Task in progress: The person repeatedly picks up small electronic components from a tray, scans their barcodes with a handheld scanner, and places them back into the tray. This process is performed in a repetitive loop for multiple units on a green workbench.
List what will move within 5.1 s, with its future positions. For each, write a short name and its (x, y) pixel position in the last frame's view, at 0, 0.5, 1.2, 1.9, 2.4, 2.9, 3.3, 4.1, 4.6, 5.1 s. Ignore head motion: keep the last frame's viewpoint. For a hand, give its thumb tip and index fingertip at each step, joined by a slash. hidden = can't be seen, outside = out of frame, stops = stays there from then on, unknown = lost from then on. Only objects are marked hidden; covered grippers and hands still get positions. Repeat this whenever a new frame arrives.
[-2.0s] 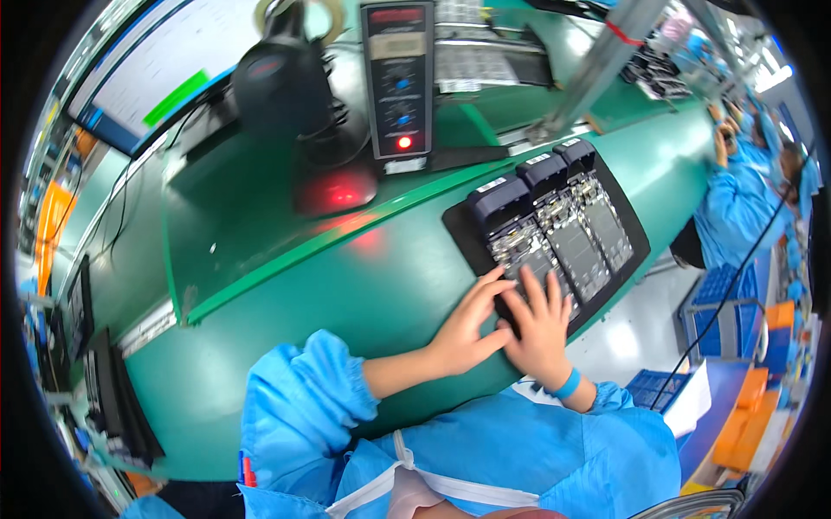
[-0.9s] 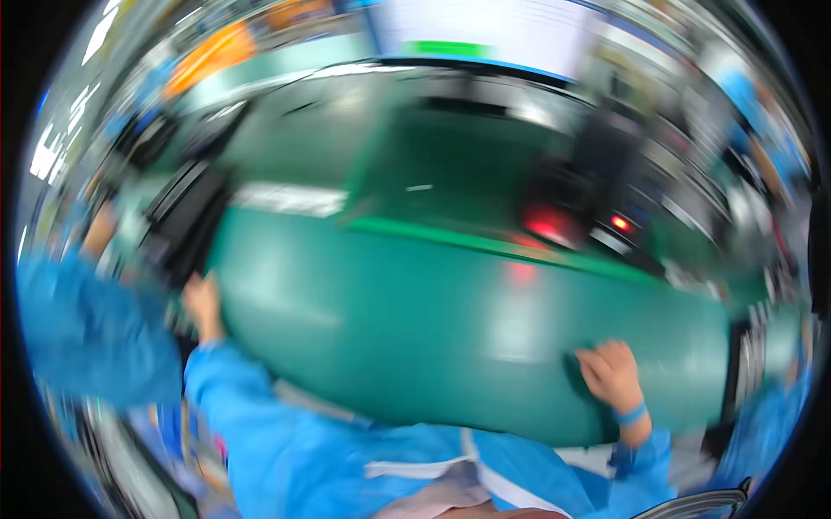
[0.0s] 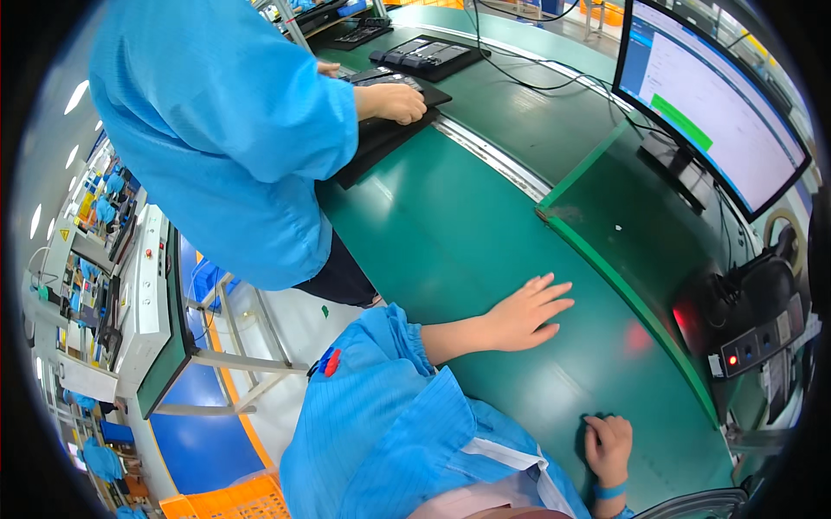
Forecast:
black foam tray: (396, 96) (396, 96) (396, 96) (396, 96) (521, 229) (534, 226) (636, 414) (635, 435) (627, 425) (627, 425)
open purple device with circuit board: hidden hidden hidden (429, 192) (474, 179) (487, 187) (634, 371) (648, 410) (627, 387) (690, 296)
open purple device with circuit board: hidden hidden hidden (480, 170) (512, 201) (533, 206) (649, 399) (656, 436) stops
open purple device with circuit board: hidden hidden hidden (528, 145) (558, 241) (590, 231) (688, 441) (688, 466) stops
small white barcode label: hidden hidden hidden hidden hidden hidden hidden hidden (766, 378) (734, 352)
left hand: (552, 329)/(569, 305) (529, 275)/(537, 263) (529, 276)/(535, 262) (508, 359)/(524, 357) (412, 231)/(388, 214) (403, 208)/(410, 205) (490, 366)/(502, 344) (599, 389)/(610, 350) (586, 395)/(607, 386) (682, 297)/(689, 296)
right hand: (593, 429)/(590, 423) (616, 436)/(616, 430) (620, 432)/(618, 428) (622, 426)/(620, 422) (608, 330)/(606, 310) (592, 297)/(600, 281) (632, 487)/(653, 467) (659, 460)/(695, 445) (769, 377)/(759, 378) (749, 343)/(735, 349)

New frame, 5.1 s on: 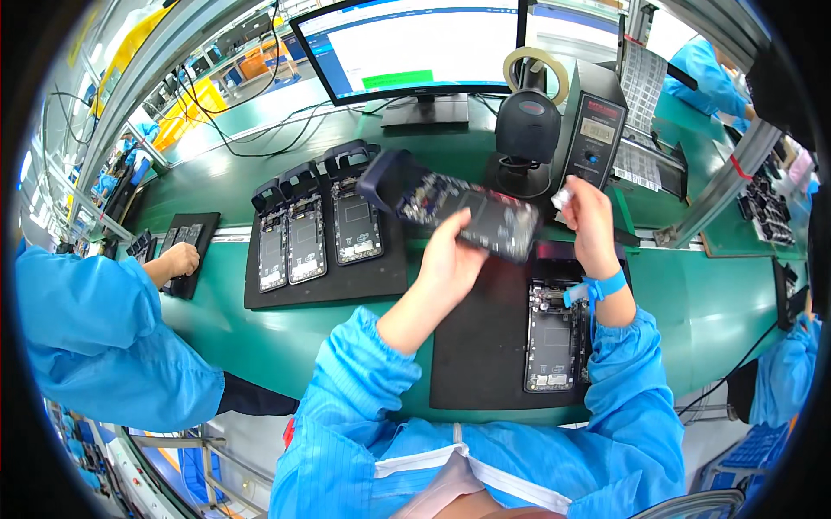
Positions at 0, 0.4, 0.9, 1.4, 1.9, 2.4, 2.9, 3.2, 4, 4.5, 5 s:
open purple device with circuit board: (451, 208) (441, 205) (508, 281) (475, 326) (478, 317) stops
open purple device with circuit board: (552, 327) (552, 327) (552, 327) (552, 327) (552, 327) (487, 311) (439, 192) (525, 271) (530, 332) (545, 348) (545, 348)
open purple device with circuit board: (608, 311) (608, 311) (608, 311) (608, 311) (608, 311) (608, 311) (608, 311) (608, 311) (608, 311) (582, 321) (462, 280)
small white barcode label: (561, 199) (591, 214) (545, 280) (485, 243) (476, 245) stops
small white barcode label: hidden hidden hidden hidden (656, 176) (521, 179) (655, 233) (566, 278) (546, 252) (540, 255) (540, 255)
small white barcode label: hidden hidden hidden hidden hidden hidden hidden hidden hidden (652, 177) (568, 192)
left hand: (464, 210)/(477, 201) (459, 218)/(461, 205) (508, 311)/(505, 271) (469, 344)/(446, 294) (544, 336)/(516, 281) (513, 346)/(517, 311) (450, 192)/(460, 186) (538, 302)/(536, 267) (531, 347)/(504, 293) (580, 356)/(583, 339) (471, 306)/(484, 280)
right hand: (572, 178)/(564, 194) (583, 220)/(588, 214) (522, 309)/(553, 269) (668, 194)/(656, 201) (660, 185)/(649, 193) (544, 195)/(534, 202) (665, 192)/(657, 212) (560, 293)/(574, 259) (599, 238)/(609, 240) (655, 176)/(646, 194) (586, 181)/(577, 185)

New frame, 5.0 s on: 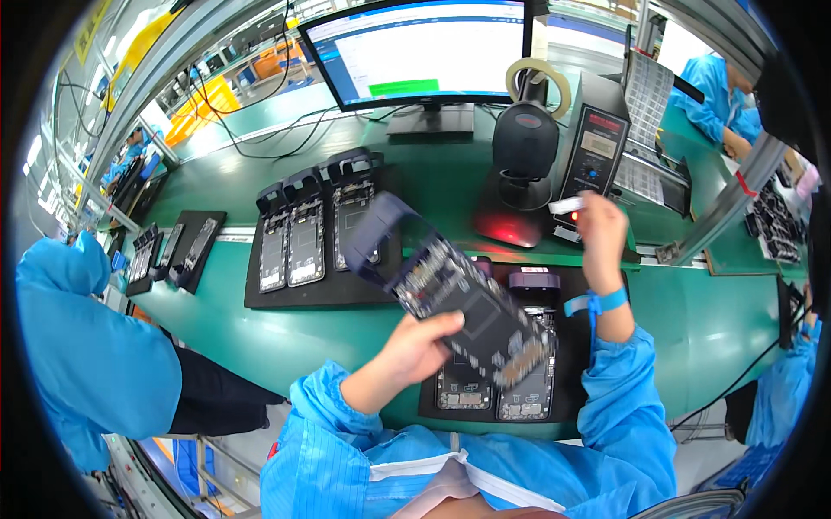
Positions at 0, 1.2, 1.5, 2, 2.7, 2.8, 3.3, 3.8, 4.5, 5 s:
open purple device with circuit board: (464, 363) (464, 363) (464, 363) (464, 363) (464, 363) (464, 363) (464, 363) (464, 363) (464, 363) (473, 321)
open purple device with circuit board: (530, 344) (530, 344) (530, 344) (530, 344) (530, 344) (530, 344) (530, 344) (530, 344) (530, 344) (510, 294)
open purple device with circuit board: (448, 292) (561, 312) (542, 319) (616, 348) (589, 340) stops
small white barcode label: (566, 205) (593, 327) (543, 292) (641, 273) (595, 268) stops
left hand: (458, 317)/(473, 292) (541, 332)/(554, 276) (544, 367)/(555, 316) (444, 373)/(428, 328) (456, 392)/(446, 344) (456, 393)/(447, 344) (452, 393)/(446, 345) (450, 387)/(445, 346) (450, 386)/(443, 340) (434, 376)/(421, 327)
right hand: (584, 194)/(575, 198) (593, 345)/(613, 287) (576, 330)/(593, 232) (630, 350)/(647, 323) (620, 327)/(624, 314) (620, 327)/(622, 317) (612, 328)/(616, 325) (610, 329)/(616, 325) (610, 328)/(619, 334) (609, 327)/(620, 336)

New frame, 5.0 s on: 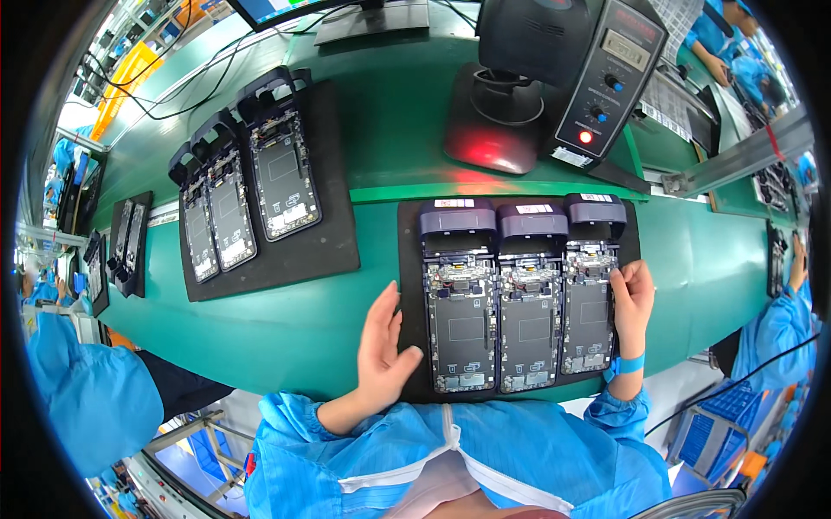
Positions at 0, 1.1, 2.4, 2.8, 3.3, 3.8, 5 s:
black foam tray: (522, 301) (517, 300) (743, 235) (723, 106) (723, 106) hidden hidden
open purple device with circuit board: (461, 298) (462, 297) (759, 266) hidden hidden hidden hidden
open purple device with circuit board: (530, 300) (522, 301) (741, 212) hidden hidden hidden hidden
open purple device with circuit board: (590, 288) (588, 292) (739, 175) hidden hidden hidden hidden
left hand: (417, 352)/(390, 293) (377, 354)/(365, 275) (703, 266)/(706, 228) (653, 301)/(674, 279) (534, 370)/(566, 349) (190, 274)/(178, 264) (195, 267)/(191, 256)
right hand: (614, 271)/(627, 282) (606, 288)/(621, 296) (748, 283)/(747, 283) (765, 177)/(755, 176) unknown

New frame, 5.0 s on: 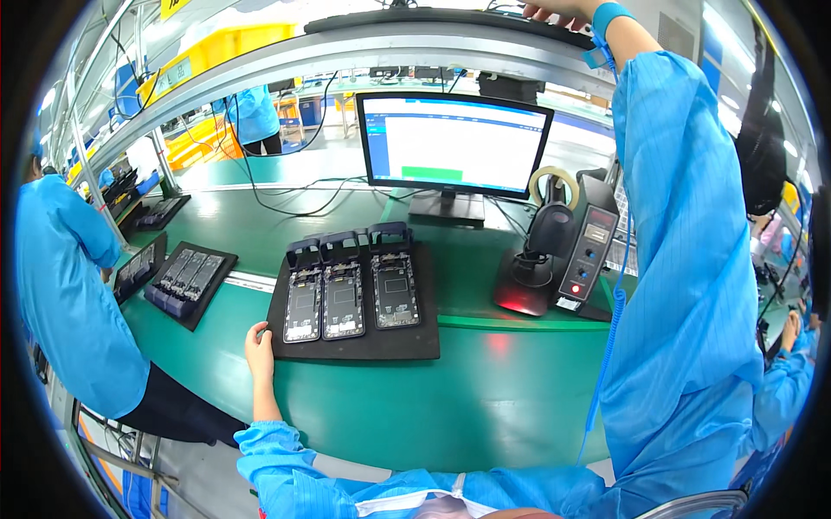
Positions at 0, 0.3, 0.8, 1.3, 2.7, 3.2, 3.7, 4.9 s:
black foam tray: (356, 304) (356, 304) (356, 304) (356, 304) (352, 304) (382, 362) (507, 410) (527, 405)
open purple device with circuit board: (303, 292) (303, 292) (303, 292) (303, 292) (307, 291) (330, 348) (471, 395) (504, 384)
open purple device with circuit board: (343, 287) (343, 287) (343, 287) (343, 287) (350, 287) (384, 348) (523, 397) (549, 382)
open purple device with circuit board: (395, 278) (395, 278) (395, 278) (395, 278) (401, 278) (438, 335) (567, 387) (587, 377)
left hand: (268, 332)/(266, 322) (270, 331)/(268, 321) (272, 332)/(270, 322) (270, 332)/(268, 322) (281, 309)/(275, 307) (296, 376)/(285, 340) (429, 416)/(417, 379) (476, 429)/(486, 394)
right hand: outside/(529, 18) outside/(547, 22) (541, 10)/(559, 29) (515, 2)/(539, 17) outside unknown

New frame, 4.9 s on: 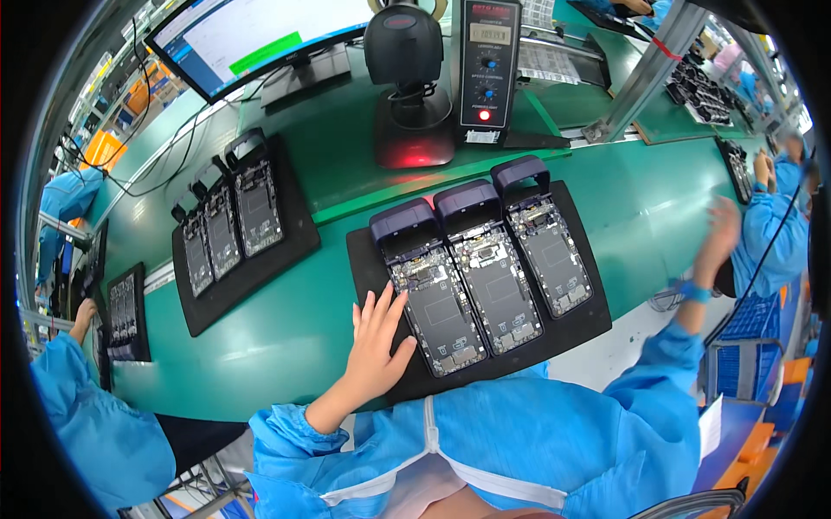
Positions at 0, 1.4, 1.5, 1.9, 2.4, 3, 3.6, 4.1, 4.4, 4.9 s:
open purple device with circuit board: (428, 291) (428, 291) (428, 291) (428, 291) (428, 291) (428, 291) (428, 291) (428, 291) (428, 291) (413, 278)
left hand: (411, 340)/(404, 293) (412, 306)/(394, 262) (411, 305)/(392, 260) (408, 300)/(384, 246) unknown
right hand: (718, 222)/(719, 210) (576, 243)/(568, 234) (576, 242)/(567, 233) (577, 241)/(570, 235) (579, 225)/(574, 216) (590, 218)/(583, 208) (585, 191)/(577, 190) (590, 193)/(582, 193) (597, 158)/(594, 148) (571, 76)/(563, 88)

